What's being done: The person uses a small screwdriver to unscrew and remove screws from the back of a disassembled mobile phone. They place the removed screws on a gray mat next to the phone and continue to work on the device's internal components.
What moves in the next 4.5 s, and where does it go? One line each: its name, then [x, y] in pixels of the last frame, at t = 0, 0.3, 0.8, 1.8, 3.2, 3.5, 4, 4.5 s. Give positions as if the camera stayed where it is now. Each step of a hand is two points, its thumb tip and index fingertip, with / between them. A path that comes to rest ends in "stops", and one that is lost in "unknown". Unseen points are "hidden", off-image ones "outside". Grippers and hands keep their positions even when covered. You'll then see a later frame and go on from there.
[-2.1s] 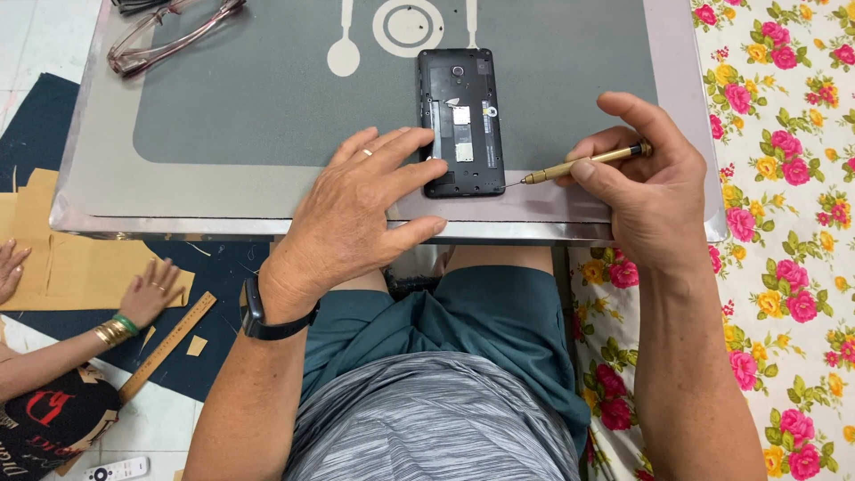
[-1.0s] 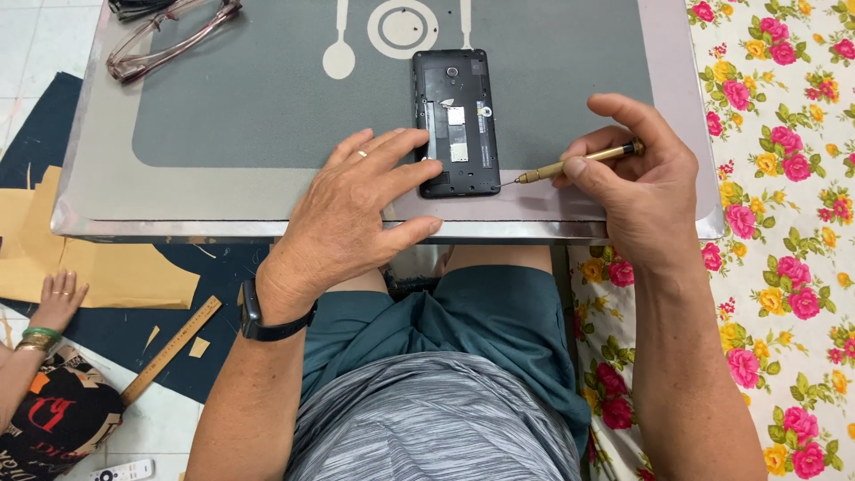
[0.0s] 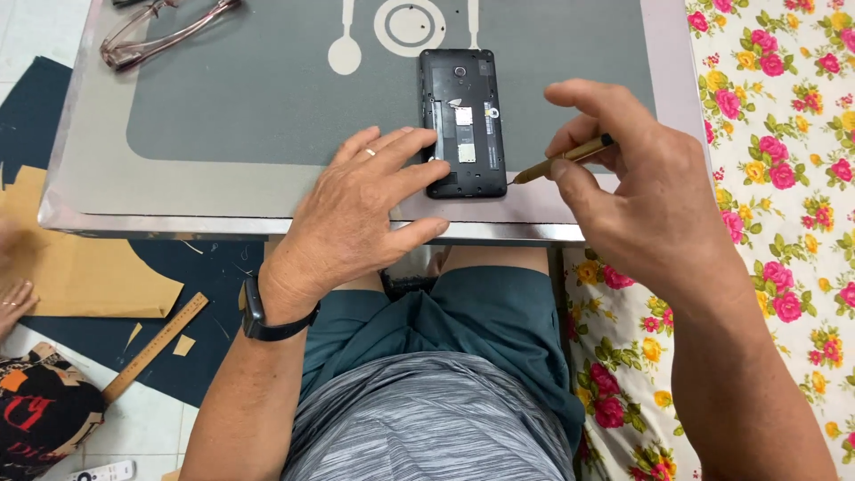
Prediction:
small gold screwdriver: [561, 159] [581, 164] [584, 179] [587, 189] [599, 189] [591, 189] [585, 195] [581, 195]
right hand: [569, 167]/[551, 98] [575, 169]/[585, 106] [582, 178]/[600, 133] [575, 191]/[605, 154] [607, 172]/[614, 156] [602, 171]/[603, 157] [597, 175]/[596, 157] [585, 182]/[599, 155]

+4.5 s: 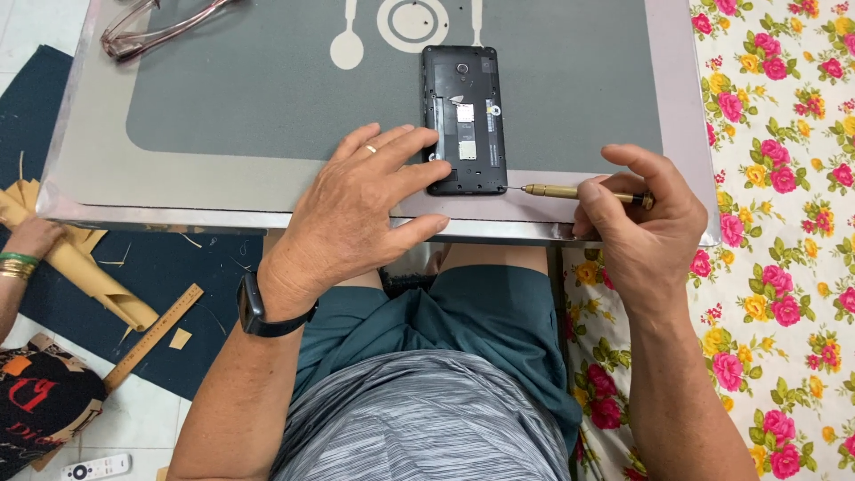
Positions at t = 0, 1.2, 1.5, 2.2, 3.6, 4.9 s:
small gold screwdriver: [583, 194] [677, 141] [651, 91] [625, 136] [592, 193] [592, 187]
tiny black screw: hidden hidden [544, 127] [542, 125] [512, 192] [510, 186]
left hand: [441, 221]/[445, 171] [518, 109]/[524, 130] [527, 68]/[525, 73] [387, 157]/[385, 159] [391, 161]/[384, 157] [391, 163]/[384, 159]
right hand: [587, 181]/[601, 153] [682, 132]/[688, 115] [643, 97]/[629, 86] [617, 119]/[604, 128] [595, 176]/[577, 184] [602, 173]/[587, 176]

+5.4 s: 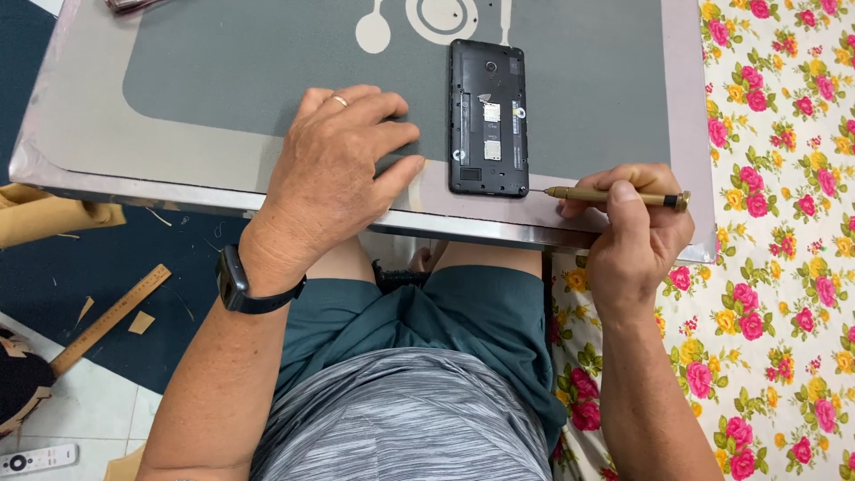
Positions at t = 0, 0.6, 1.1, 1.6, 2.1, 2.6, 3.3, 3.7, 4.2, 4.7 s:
small gold screwdriver: [612, 196] [611, 198] [611, 195] [612, 193] [613, 194] [610, 196] [619, 206] [611, 225] [592, 238] [596, 233]
right hand: [622, 185]/[605, 188] [621, 186]/[603, 189] [621, 181]/[603, 185] [623, 175]/[602, 184] [625, 178]/[603, 185] [618, 183]/[602, 184] [615, 192]/[616, 194] [597, 210]/[606, 213] [582, 222]/[591, 223] [589, 216]/[592, 218]

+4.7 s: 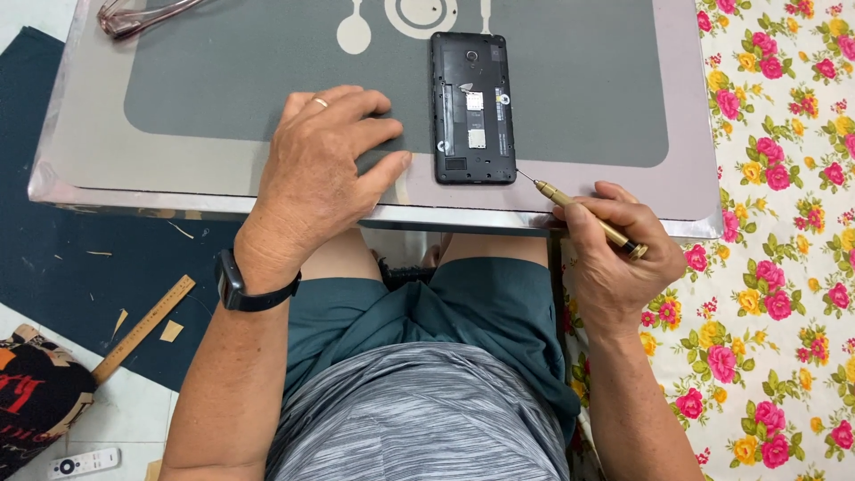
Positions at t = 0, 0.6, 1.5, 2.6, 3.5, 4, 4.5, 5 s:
small gold screwdriver: [586, 215] [577, 219] [574, 225] [576, 224] [571, 226] [579, 215] [581, 209] [579, 217]
right hand: [578, 198]/[582, 200] [565, 200]/[571, 204] [557, 209]/[563, 214] [560, 212]/[569, 215] [552, 220]/[558, 226] [555, 212]/[562, 211] [555, 202]/[557, 212] [555, 212]/[558, 215]

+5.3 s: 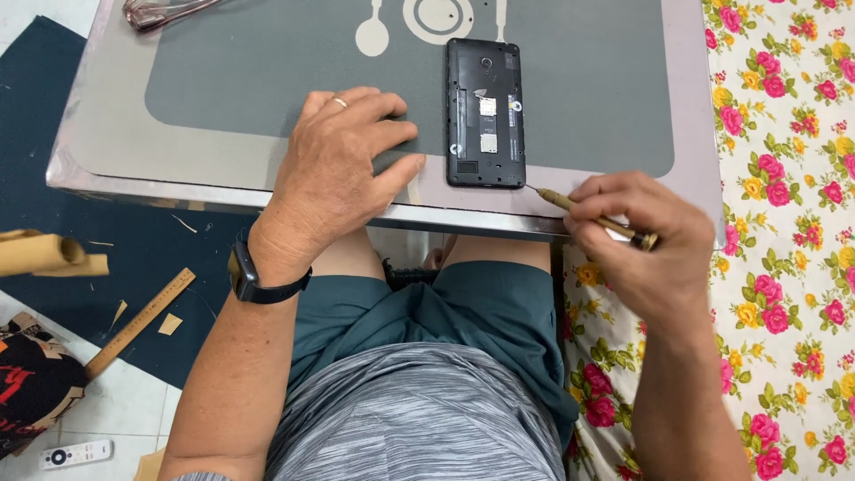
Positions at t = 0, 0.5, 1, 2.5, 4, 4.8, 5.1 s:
small gold screwdriver: [592, 215] [573, 140] [580, 149] [557, 139] hidden hidden hidden
left hand: [415, 156]/[408, 144] [413, 155]/[406, 147] [414, 155]/[403, 149] [490, 177]/[487, 122] [479, 188]/[494, 154] stops
right hand: [574, 215]/[570, 214] [544, 161]/[559, 179] [554, 170]/[564, 169] [540, 126]/[536, 101] [547, 132]/[525, 88] [555, 128]/[527, 89] [566, 150]/[522, 97]

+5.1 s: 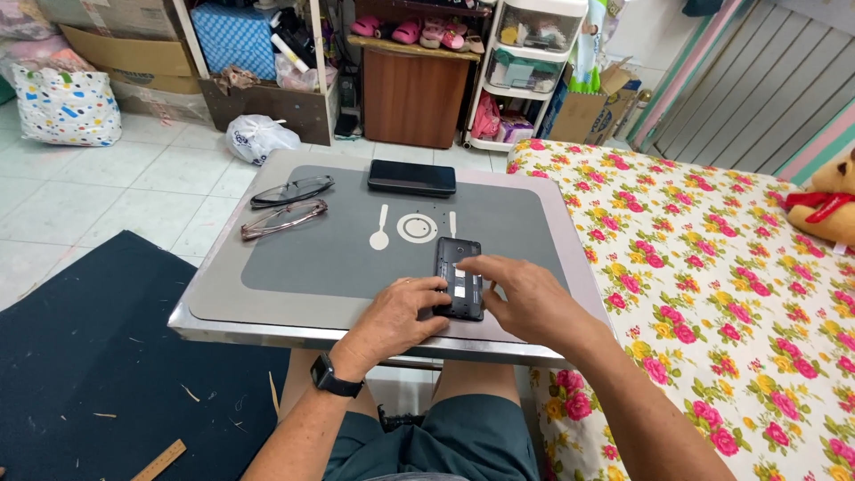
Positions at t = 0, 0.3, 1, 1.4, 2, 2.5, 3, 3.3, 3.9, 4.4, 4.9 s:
right hand: [488, 291]/[460, 265] [480, 282]/[473, 265] [485, 271]/[472, 261] [491, 285]/[465, 261] [488, 283]/[474, 266] [488, 287]/[470, 268] [486, 277]/[479, 261] [488, 280]/[472, 260] [495, 274]/[485, 251] [492, 278]/[484, 265] [493, 282]/[478, 259]

